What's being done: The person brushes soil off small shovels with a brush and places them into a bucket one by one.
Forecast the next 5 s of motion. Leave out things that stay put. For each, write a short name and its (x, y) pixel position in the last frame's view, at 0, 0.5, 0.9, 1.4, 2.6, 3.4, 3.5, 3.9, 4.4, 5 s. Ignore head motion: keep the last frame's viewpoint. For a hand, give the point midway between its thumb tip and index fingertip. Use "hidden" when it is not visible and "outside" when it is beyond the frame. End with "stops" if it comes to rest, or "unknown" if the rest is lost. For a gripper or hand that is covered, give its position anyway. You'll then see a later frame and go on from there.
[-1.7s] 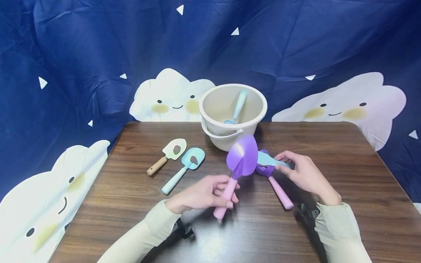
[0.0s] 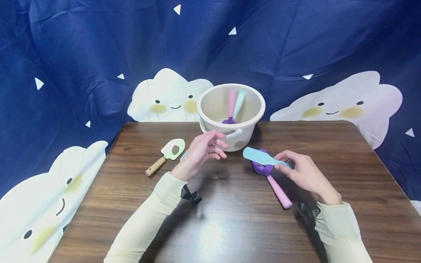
square purple shovel with pink handle: (270, 177) (270, 177) (270, 177) (270, 177) (264, 177) (260, 181) (258, 181) (246, 185) (247, 190) (245, 190)
light blue brush: (266, 159) (273, 154) (280, 154) (281, 155) (279, 156) (279, 156) (279, 156) (278, 158) (268, 162) (255, 179)
left hand: (226, 135) (243, 171) (268, 195) (292, 200) (268, 189) (267, 199) (265, 200) (258, 209) stops
right hand: (279, 163) (287, 158) (294, 160) (294, 160) (292, 161) (293, 161) (293, 161) (291, 163) (282, 167) (269, 182)

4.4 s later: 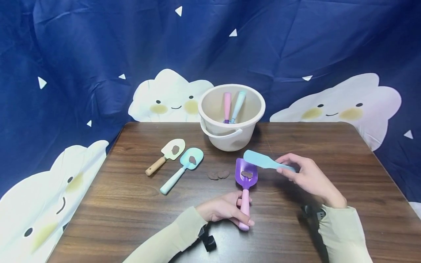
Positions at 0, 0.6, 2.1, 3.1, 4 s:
light blue brush: (267, 162) (254, 179) (259, 163) (255, 172) (260, 160)
right hand: (281, 167) (268, 182) (271, 167) (268, 174) (272, 164)

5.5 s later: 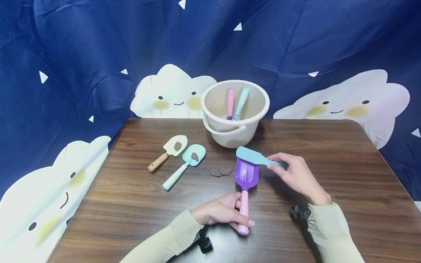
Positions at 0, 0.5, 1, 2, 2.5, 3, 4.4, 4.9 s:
square purple shovel with pink handle: (245, 192) (241, 188) (242, 190) (240, 186) (242, 190) (242, 189) (242, 188) (240, 184)
light blue brush: (260, 159) (255, 175) (258, 162) (253, 174) (257, 161) (258, 159) (257, 158) (255, 164)
left hand: (256, 216) (253, 211) (254, 214) (253, 209) (253, 213) (253, 212) (253, 212) (252, 206)
right hand: (273, 163) (270, 177) (272, 165) (266, 177) (270, 165) (271, 163) (271, 162) (269, 167)

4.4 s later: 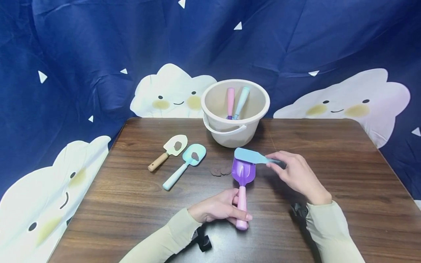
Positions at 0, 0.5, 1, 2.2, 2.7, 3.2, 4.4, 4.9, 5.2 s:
square purple shovel with pink handle: (242, 188) (241, 184) (239, 184) (240, 184) (241, 187) (243, 188) (238, 178) stops
light blue brush: (258, 158) (255, 164) (254, 168) (254, 170) (258, 159) (263, 153) (267, 151) (258, 164) (254, 172)
left hand: (253, 211) (253, 206) (252, 206) (252, 207) (252, 210) (254, 210) (240, 192) (244, 189) (246, 192)
right hand: (272, 161) (269, 167) (268, 170) (268, 173) (272, 163) (276, 158) (280, 158) (272, 169) (268, 175)

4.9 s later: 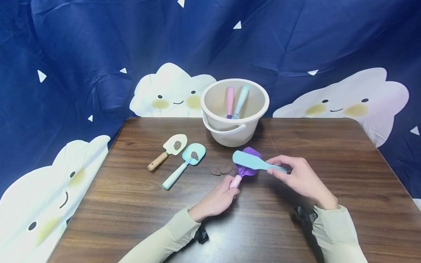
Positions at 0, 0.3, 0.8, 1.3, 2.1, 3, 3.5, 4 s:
square purple shovel with pink handle: (239, 178) (240, 180) (242, 183) (242, 183) (238, 184) (237, 184) (238, 186) (240, 187)
light blue brush: (257, 163) (253, 171) (261, 158) (267, 150) (257, 171) (253, 170) (254, 164) (264, 152)
left hand: (243, 188) (245, 191) (246, 195) (247, 197) (249, 198) (248, 200) (248, 202) (248, 205)
right hand: (272, 168) (267, 175) (274, 162) (280, 157) (269, 172) (269, 171) (270, 167) (278, 157)

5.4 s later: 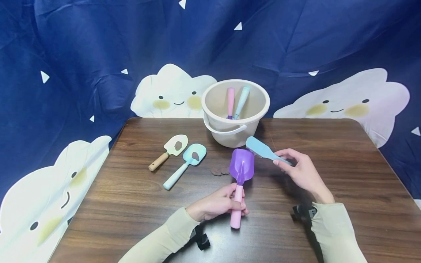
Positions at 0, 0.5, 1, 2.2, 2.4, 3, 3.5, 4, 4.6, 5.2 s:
square purple shovel with pink handle: (239, 186) (240, 186) (241, 189) (246, 190) (247, 191) (243, 184) (240, 183) (241, 185) (240, 187) (240, 190)
light blue brush: (267, 152) (252, 170) (263, 156) (259, 158) (264, 153) (259, 162) (259, 168) (267, 153) (252, 179) (261, 159)
right hand: (278, 159) (268, 172) (276, 162) (273, 162) (278, 158) (276, 166) (272, 169) (279, 160) (267, 179) (274, 164)

